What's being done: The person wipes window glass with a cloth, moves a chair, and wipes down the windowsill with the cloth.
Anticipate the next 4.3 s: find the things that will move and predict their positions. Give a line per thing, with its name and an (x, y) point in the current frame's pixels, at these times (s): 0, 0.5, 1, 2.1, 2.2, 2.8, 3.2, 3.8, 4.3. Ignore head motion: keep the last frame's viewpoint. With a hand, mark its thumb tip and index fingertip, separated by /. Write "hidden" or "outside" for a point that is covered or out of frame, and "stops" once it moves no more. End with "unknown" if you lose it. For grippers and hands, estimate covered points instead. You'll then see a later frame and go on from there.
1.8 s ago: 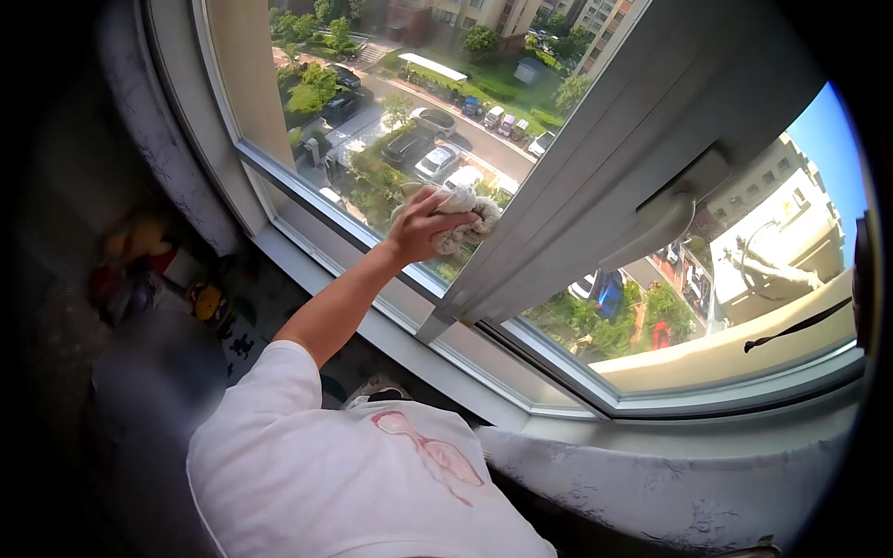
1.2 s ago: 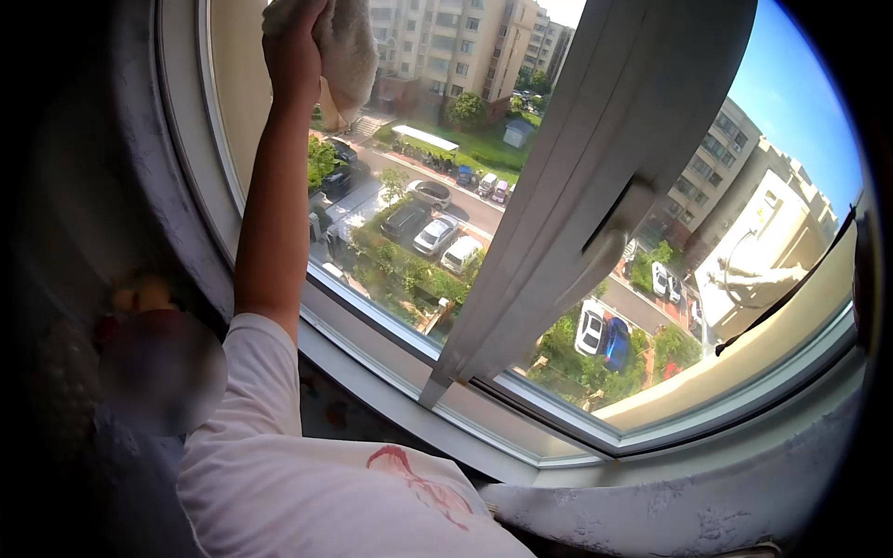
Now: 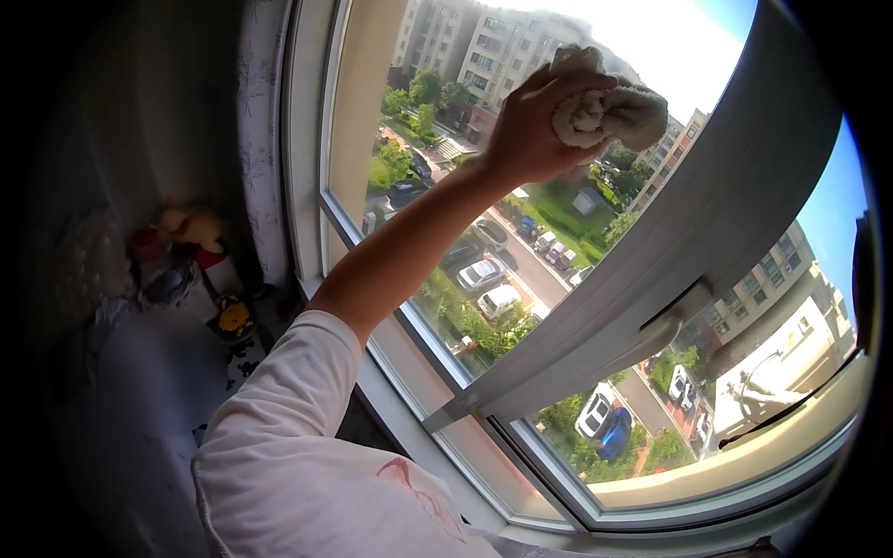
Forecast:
off-white cleaning cloth: (608, 106) (600, 231) (458, 355) (697, 428) (731, 400) (620, 415) (675, 408) (583, 431) (623, 412)
left hand: (607, 144)/(615, 95) (592, 264)/(612, 234) (453, 369)/(456, 357) (404, 454)/(399, 442) (406, 455)/(400, 446) (344, 452)/(342, 451) (289, 488)/(290, 492) (285, 523)/(287, 527) (277, 543)/(281, 546)

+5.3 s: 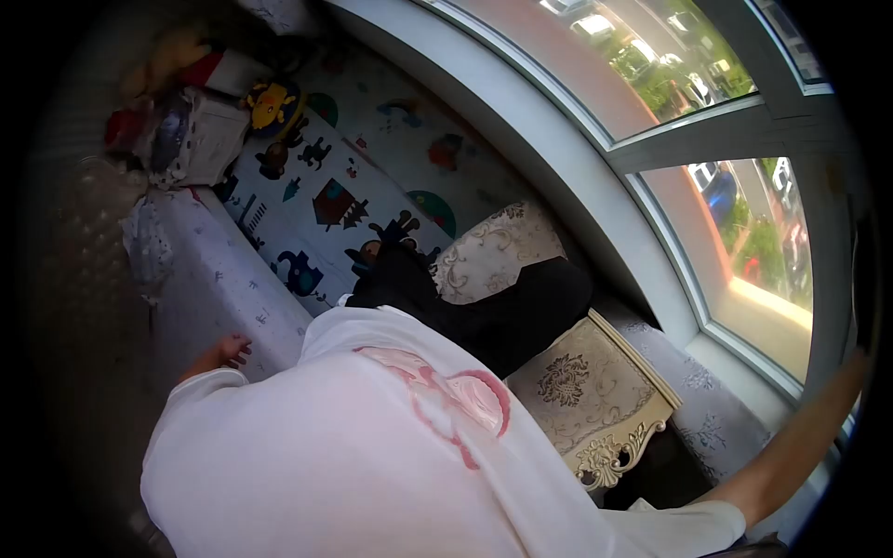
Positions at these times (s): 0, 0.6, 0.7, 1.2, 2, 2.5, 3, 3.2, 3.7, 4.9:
off-white cleaning cloth: hidden (686, 418) (626, 427) (466, 236) (362, 176) (408, 286) (421, 289) (415, 288) (416, 285) (438, 236)
ornate cream upholstered chair: (561, 349) (561, 349) (561, 349) (561, 349) (522, 343) (519, 356) (539, 351) (541, 348) (537, 349) (532, 361)
left hand: (247, 332)/(248, 330) (309, 167)/(316, 158) (301, 153)/(309, 145) (320, 106)/(326, 114) (396, 156)/(392, 172) (437, 276)/(428, 289) (441, 271)/(437, 268) (437, 271)/(437, 267) (433, 270)/(438, 263) (464, 231)/(467, 220)

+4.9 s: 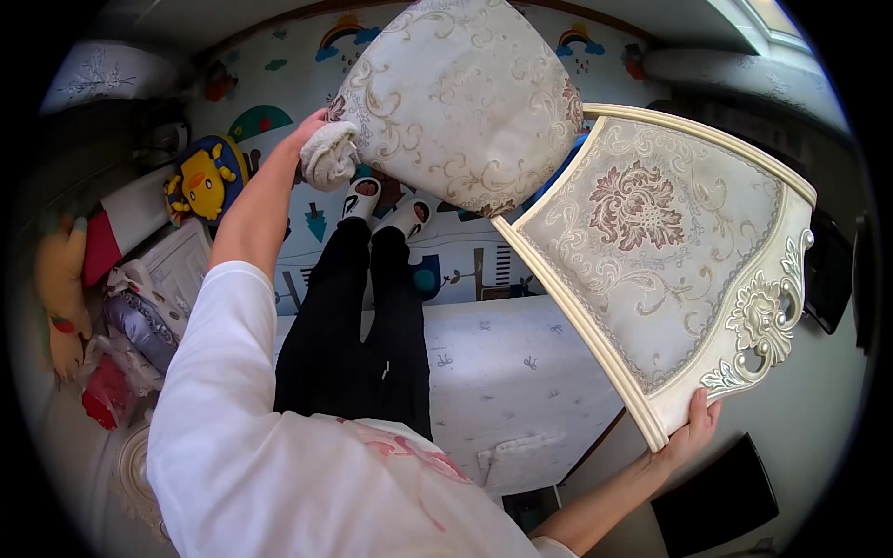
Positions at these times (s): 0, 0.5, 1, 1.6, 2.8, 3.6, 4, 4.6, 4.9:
off-white cleaning cloth: (329, 155) (353, 177) (182, 270) (168, 340) (87, 83) outside outside outside outside
ornate cream upholstered chair: (565, 181) (572, 165) (611, 198) (614, 204) (596, 150) (487, 141) (418, 143) stops
left hand: (343, 124)/(343, 110) (340, 143)/(339, 143) (140, 230)/(168, 217) (147, 319)/(164, 299) unknown
right hand: (701, 389)/(710, 370) (702, 385)/(695, 363) (698, 386)/(701, 361) (688, 384)/(693, 361) (719, 328)/(726, 373) unknown

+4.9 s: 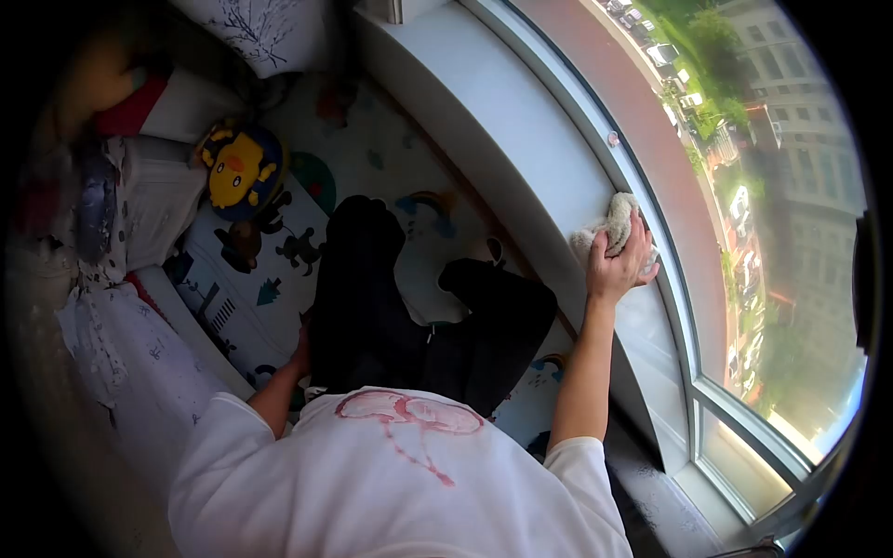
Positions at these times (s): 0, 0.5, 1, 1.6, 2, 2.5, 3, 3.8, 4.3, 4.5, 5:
off-white cleaning cloth: (611, 233) (629, 278) (630, 251) (657, 314) (645, 318) (589, 313) (631, 269) (627, 255) (619, 258) (627, 258) (633, 273)
left hand: (316, 329)/(316, 326) (392, 231)/(394, 210) (396, 236)/(393, 231) (438, 233)/(433, 228) (574, 315)/(586, 289) (585, 286)/(584, 268) (607, 258)/(632, 228) (617, 273)/(632, 235) (599, 285)/(619, 240) (615, 272)/(631, 226) (623, 292)/(641, 247)
right hand: (600, 232)/(633, 212) (604, 290)/(632, 274) (608, 244)/(638, 244) (640, 305)/(663, 311) (620, 322)/(660, 324) (569, 347)/(617, 327) (610, 283)/(646, 276) (608, 258)/(640, 247) (593, 263)/(626, 252) (608, 250)/(638, 240) (616, 272)/(646, 261)

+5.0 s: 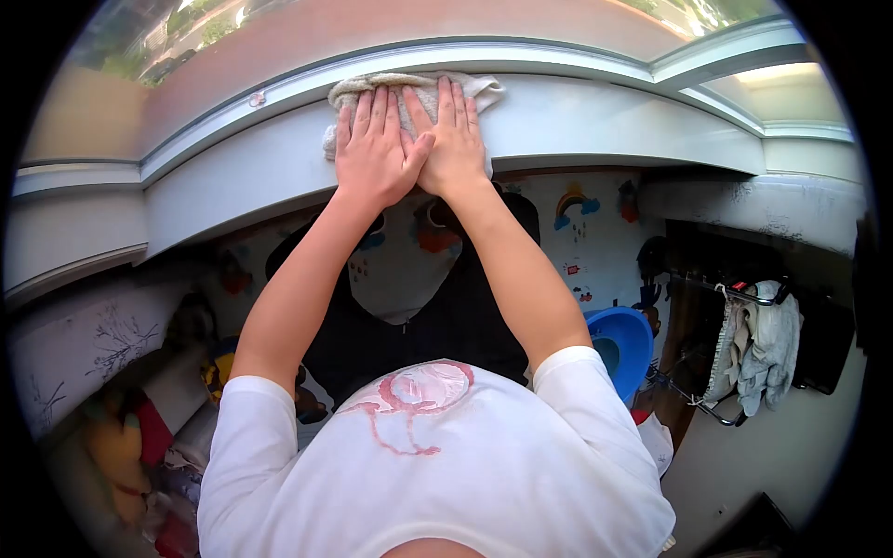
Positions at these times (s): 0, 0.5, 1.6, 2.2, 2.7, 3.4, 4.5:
off-white cleaning cloth: (412, 112) (526, 116) (419, 135) (385, 134) (368, 139) (343, 146) (324, 154)
left hand: (424, 136)/(385, 92) (576, 166)/(548, 107) (465, 160)/(422, 110) (398, 150)/(372, 109) (369, 145)/(358, 115) (329, 159)/(318, 130) (300, 155)/(287, 131)
right hand: (401, 134)/(408, 89) (546, 146)/(561, 108) (437, 146)/(446, 98) (381, 144)/(384, 96) (372, 153)/(383, 106) (351, 159)/(355, 121) (321, 159)/(320, 124)

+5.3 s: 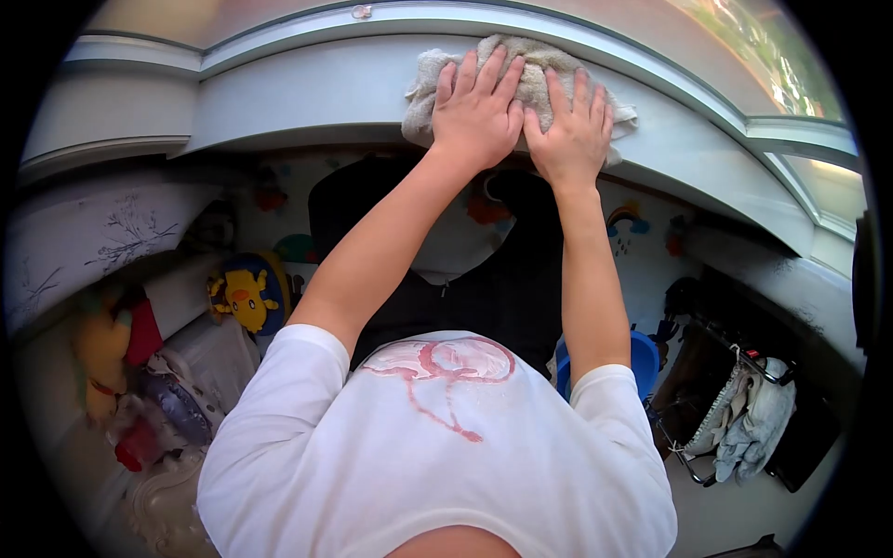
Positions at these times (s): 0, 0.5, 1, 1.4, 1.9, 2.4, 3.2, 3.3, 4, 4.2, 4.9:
off-white cleaning cloth: (513, 95) (413, 85) (445, 96) (442, 79) (441, 93) (445, 99) (567, 197) (603, 193) (543, 107) (662, 143) (659, 126)
left hand: (514, 101)/(513, 60) (398, 91)/(388, 50) (445, 137)/(436, 84) (447, 108)/(442, 62) (418, 109)/(441, 76) (446, 114)/(452, 91) (425, 191)/(444, 172) (370, 169)/(382, 155) (274, 74)/(252, 67) (271, 76)/(254, 73) (272, 75)/(271, 84)
right hand: (529, 109)/(546, 71) (413, 96)/(420, 54) (464, 128)/(468, 85) (464, 100)/(468, 56) (452, 123)/(459, 69) (460, 116)/(472, 79) (638, 204)/(607, 156) (666, 199)/(644, 158) (535, 125)/(547, 101) (651, 134)/(670, 129) (650, 109)/(660, 106)

